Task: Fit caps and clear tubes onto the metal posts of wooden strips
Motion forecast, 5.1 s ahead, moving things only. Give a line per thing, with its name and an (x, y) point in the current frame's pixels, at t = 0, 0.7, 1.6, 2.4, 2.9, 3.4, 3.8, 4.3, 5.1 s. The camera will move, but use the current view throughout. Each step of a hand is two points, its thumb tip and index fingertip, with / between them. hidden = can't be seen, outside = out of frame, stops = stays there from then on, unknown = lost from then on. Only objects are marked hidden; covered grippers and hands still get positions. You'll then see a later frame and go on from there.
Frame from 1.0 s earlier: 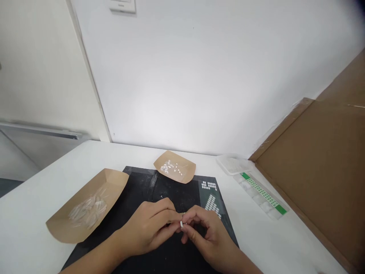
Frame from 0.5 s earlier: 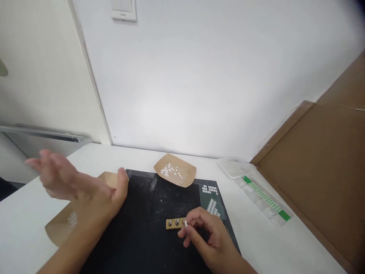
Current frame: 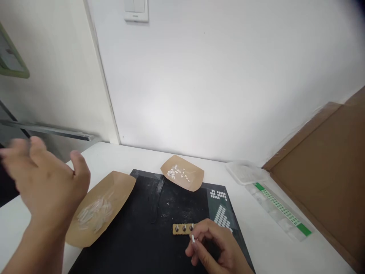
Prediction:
small clear tube with white cap: (193, 238) (191, 232) (188, 232) (187, 239) (187, 238) (187, 236) (187, 235) (187, 238) (186, 239)
right hand: (193, 241)/(192, 242) (195, 231)/(193, 233) (191, 236)/(189, 237) (192, 241)/(190, 241) (194, 240)/(191, 237) (195, 234)/(193, 239) (195, 237)/(193, 241) (194, 236)/(192, 242) (194, 238)/(190, 239)

